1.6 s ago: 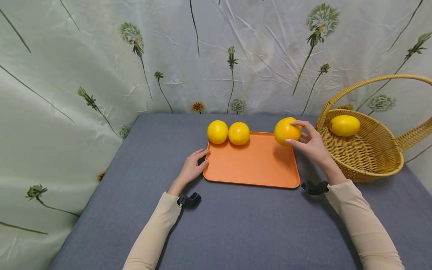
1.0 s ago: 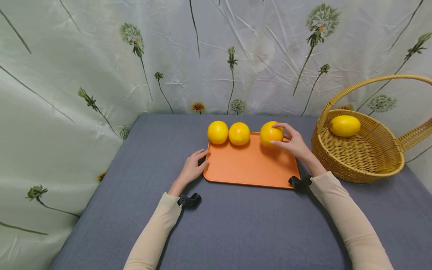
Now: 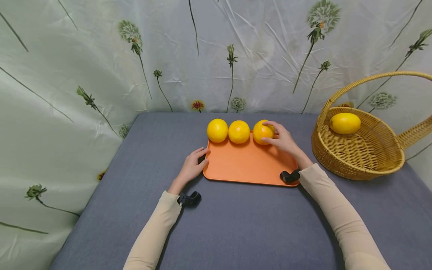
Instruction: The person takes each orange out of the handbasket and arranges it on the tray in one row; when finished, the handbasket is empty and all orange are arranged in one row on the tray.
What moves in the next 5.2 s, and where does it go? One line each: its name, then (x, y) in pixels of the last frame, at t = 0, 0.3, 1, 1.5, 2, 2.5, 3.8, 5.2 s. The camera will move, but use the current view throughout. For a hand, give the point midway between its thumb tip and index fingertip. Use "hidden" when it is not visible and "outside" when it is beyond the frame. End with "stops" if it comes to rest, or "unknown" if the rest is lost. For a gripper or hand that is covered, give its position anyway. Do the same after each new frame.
right hand: (261, 131) (259, 131) (261, 130) (270, 130) (286, 127) (306, 120) (351, 107) (342, 122)

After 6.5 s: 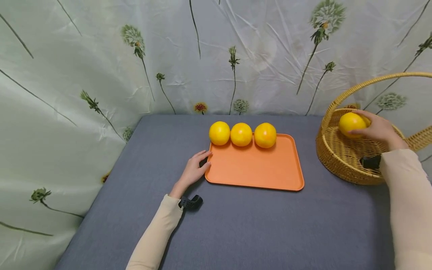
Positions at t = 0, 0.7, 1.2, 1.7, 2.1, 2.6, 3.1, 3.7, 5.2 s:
round orange: (353, 124) (359, 117) (363, 115) (365, 114) (362, 119) (355, 123) (343, 127) (323, 133) (289, 137)
right hand: (352, 119) (358, 110) (362, 109) (365, 109) (365, 115) (362, 121) (349, 126) (328, 130) (291, 132)

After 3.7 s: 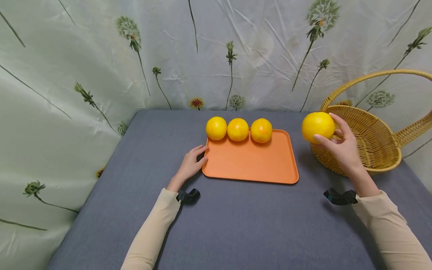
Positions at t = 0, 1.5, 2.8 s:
round orange: (318, 127) (285, 133) hidden
right hand: (323, 125) (287, 127) unknown

